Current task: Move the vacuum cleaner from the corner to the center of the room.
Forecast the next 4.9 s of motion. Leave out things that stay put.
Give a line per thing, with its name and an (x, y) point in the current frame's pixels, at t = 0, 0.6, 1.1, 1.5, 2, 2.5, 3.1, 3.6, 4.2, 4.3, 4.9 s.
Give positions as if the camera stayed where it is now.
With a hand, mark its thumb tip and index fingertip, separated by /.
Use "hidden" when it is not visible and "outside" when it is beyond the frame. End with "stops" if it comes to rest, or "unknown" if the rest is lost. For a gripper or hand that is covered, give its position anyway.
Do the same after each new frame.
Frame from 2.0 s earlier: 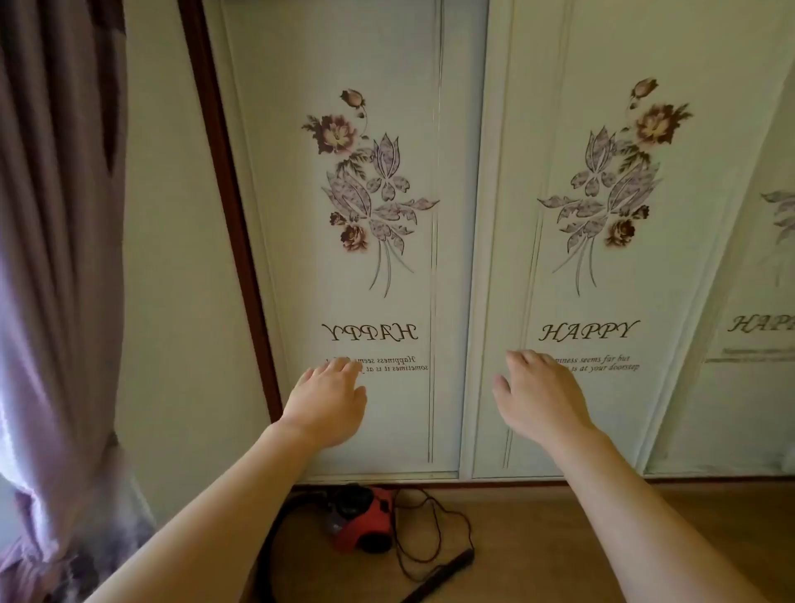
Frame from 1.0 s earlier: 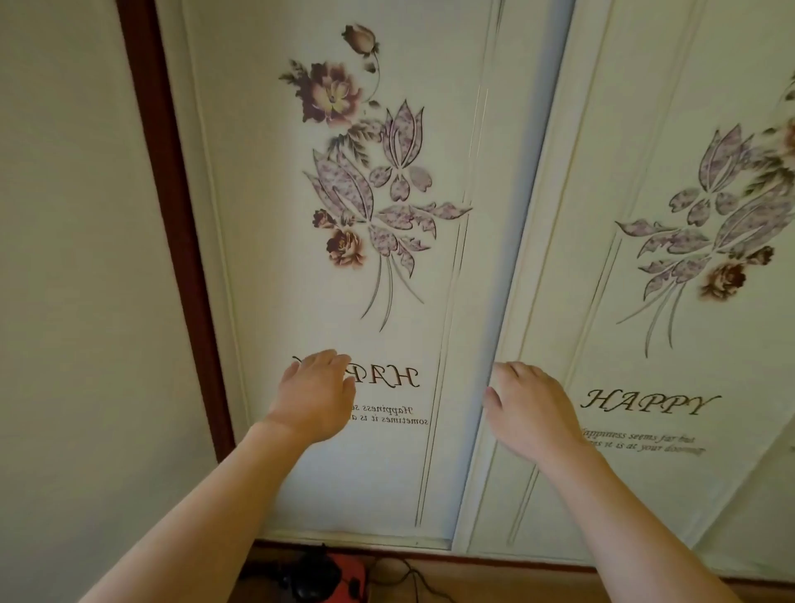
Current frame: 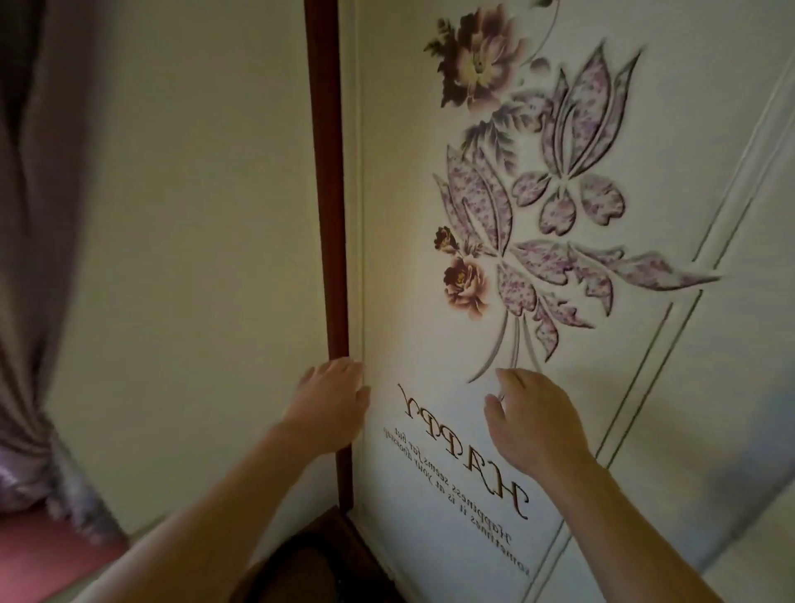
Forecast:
black vacuum hose: (298, 547) (298, 547) (298, 547) (298, 547) (298, 547) (298, 547) (298, 547) (298, 547) outside outside outside
left hand: (364, 380)/(363, 363) (229, 389)/(224, 367) (217, 431)/(198, 414) (201, 507)/(186, 493) (225, 600)/(223, 596) outside outside outside outside outside outside
right hand: (489, 391)/(497, 373) (355, 366)/(362, 356) (357, 376)/(355, 367) (328, 436)/(332, 430) (334, 541)/(335, 529) (359, 595)/(363, 584) (363, 602)/outside outside outside outside outside

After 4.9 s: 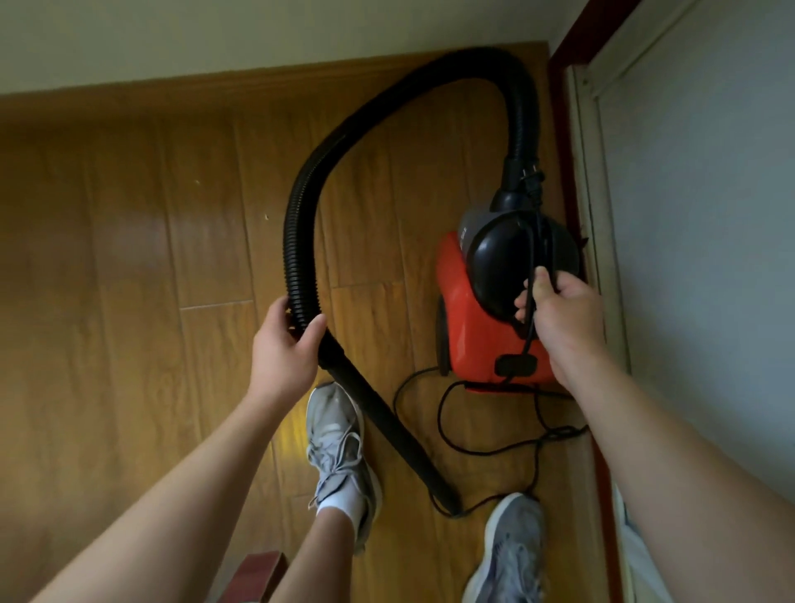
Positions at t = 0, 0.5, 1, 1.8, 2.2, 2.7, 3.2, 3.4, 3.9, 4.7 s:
red and black vacuum cleaner: (507, 296) (708, 443) hidden hidden hidden hidden hidden hidden hidden hidden
black power plug with cord: (534, 182) outside hidden hidden hidden hidden hidden hidden hidden hidden
left hand: (319, 314)/(303, 297) (379, 435)/(346, 357) unknown
right hand: (540, 267)/(517, 285) outside/(752, 402) unknown

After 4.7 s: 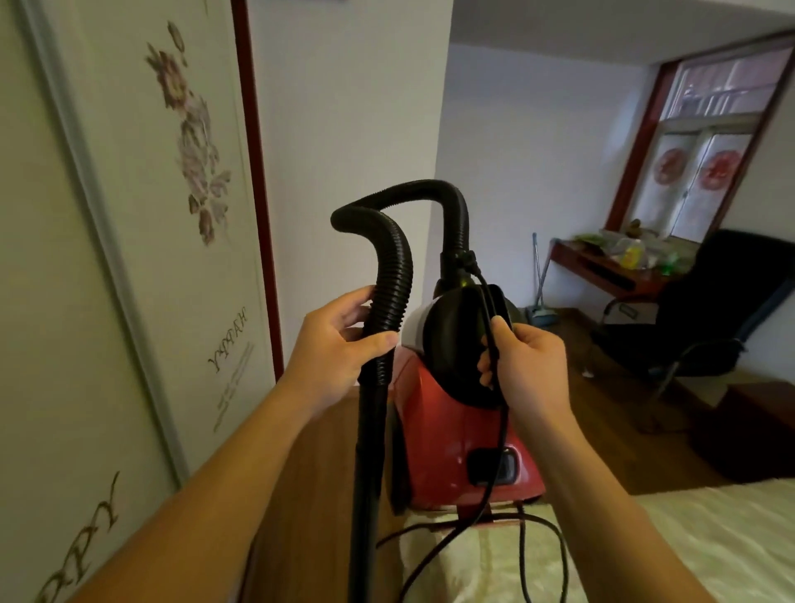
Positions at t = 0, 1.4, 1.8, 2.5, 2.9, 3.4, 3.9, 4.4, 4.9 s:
red and black vacuum cleaner: (463, 400) (448, 267) (471, 260) (551, 258) (574, 269) (586, 262) (584, 279) (564, 315) (539, 342)
black vacuum hose: (388, 236) (422, 199) (454, 194) (536, 201) (557, 214) (571, 212) (571, 230) (546, 268) (520, 298)
black power plug with cord: (468, 262) (449, 210) (476, 205) (557, 211) (575, 225) (588, 222) (583, 244) (556, 285) (531, 317)
left hand: (395, 332)/(387, 285) (419, 230)/(420, 213) (450, 223)/(451, 207) (533, 225)/(534, 213) (556, 237)/(556, 226) (570, 233)/(568, 225) (572, 249)/(566, 243) (546, 291)/(539, 289) (522, 323)/(515, 324)
right hand: (498, 318)/(482, 349) (454, 227)/(448, 238) (480, 221)/(472, 229) (559, 225)/(553, 231) (581, 238)/(575, 244) (593, 235)/(589, 239) (591, 254)/(589, 257) (565, 294)/(565, 295) (540, 324)/(539, 325)

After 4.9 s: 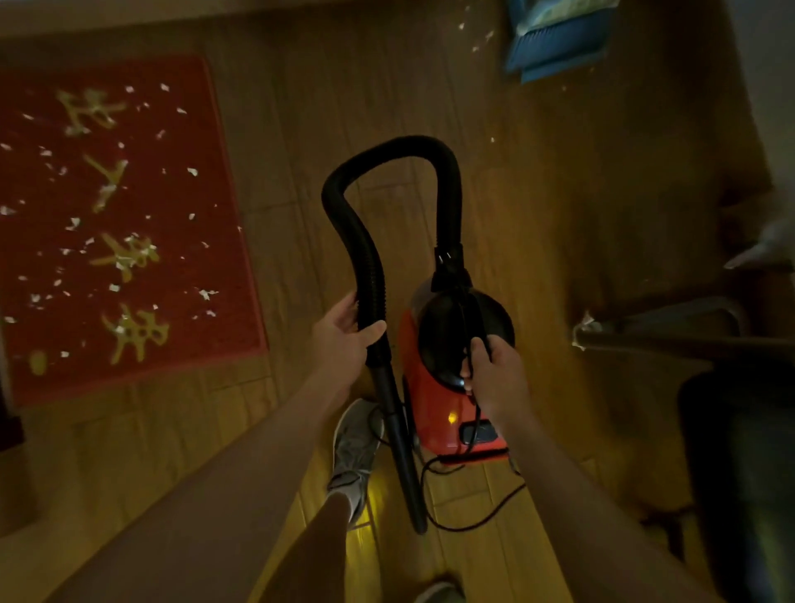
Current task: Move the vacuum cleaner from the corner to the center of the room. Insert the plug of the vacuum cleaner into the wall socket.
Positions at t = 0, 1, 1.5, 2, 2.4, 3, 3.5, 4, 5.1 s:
red and black vacuum cleaner: (455, 369) (433, 342) (436, 345) stops
black vacuum hose: (355, 236) (348, 242) (351, 243) (348, 241) (345, 241) (338, 245) (304, 295) stops
black power plug with cord: (447, 265) (427, 268) (434, 275) (433, 276) (435, 275) (460, 279) (490, 299) (528, 333) hidden
left hand: (383, 327)/(359, 293) (373, 316)/(367, 294) (379, 328)/(374, 304) (376, 324)/(366, 298) (375, 325)/(369, 300) (372, 326)/(357, 297) (400, 369)/(378, 336) (461, 439)/(469, 432) unknown
right hand: (475, 339)/(464, 361) (447, 324)/(439, 335) (452, 334)/(445, 343) (453, 298)/(462, 285) (431, 275)/(436, 286) (456, 281)/(458, 290) (485, 304)/(483, 309) (520, 337)/(520, 341) unknown

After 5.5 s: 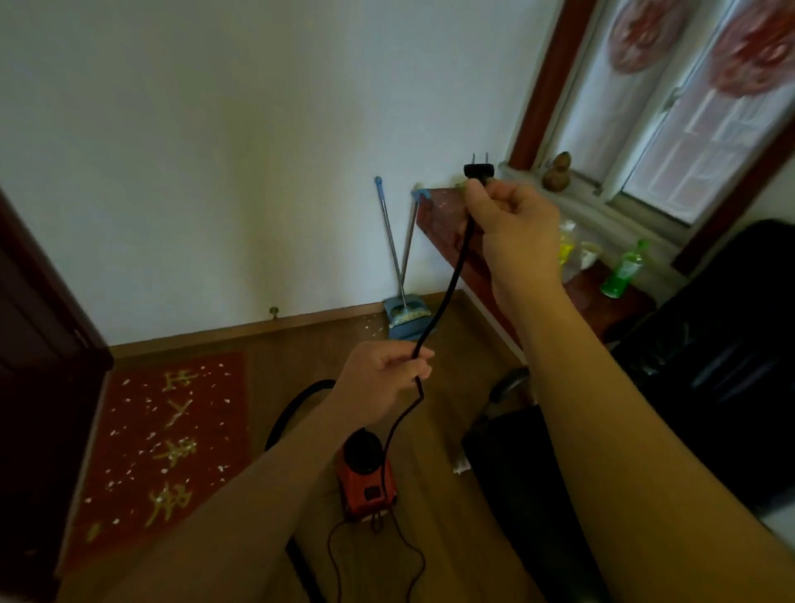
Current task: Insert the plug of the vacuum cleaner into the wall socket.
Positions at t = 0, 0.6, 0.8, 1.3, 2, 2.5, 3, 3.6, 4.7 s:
black power plug with cord: (478, 172) outside hidden hidden hidden outside outside outside outside
left hand: (420, 362)/(433, 355) (557, 491)/(594, 501) outside unknown
right hand: (466, 186)/(467, 198) outside unknown

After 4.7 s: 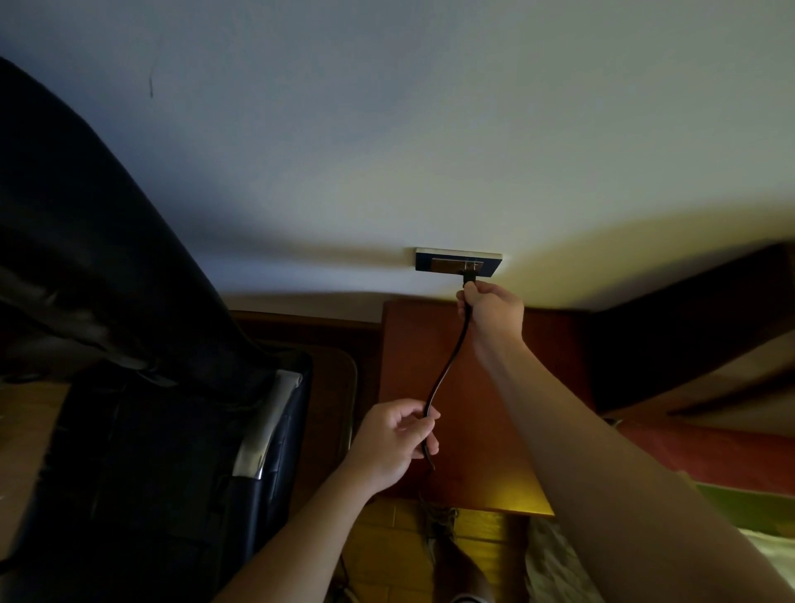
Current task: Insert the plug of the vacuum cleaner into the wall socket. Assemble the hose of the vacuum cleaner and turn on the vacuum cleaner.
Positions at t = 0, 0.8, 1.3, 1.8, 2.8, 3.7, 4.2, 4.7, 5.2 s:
left hand: (430, 418)/(441, 417) (433, 406)/(441, 403) (437, 408)/(448, 403) (448, 406)/(458, 417) outside/(301, 543) unknown
right hand: (467, 289)/(465, 288) (467, 278)/(468, 277) (470, 289)/(475, 276) (511, 346)/(521, 316) outside unknown

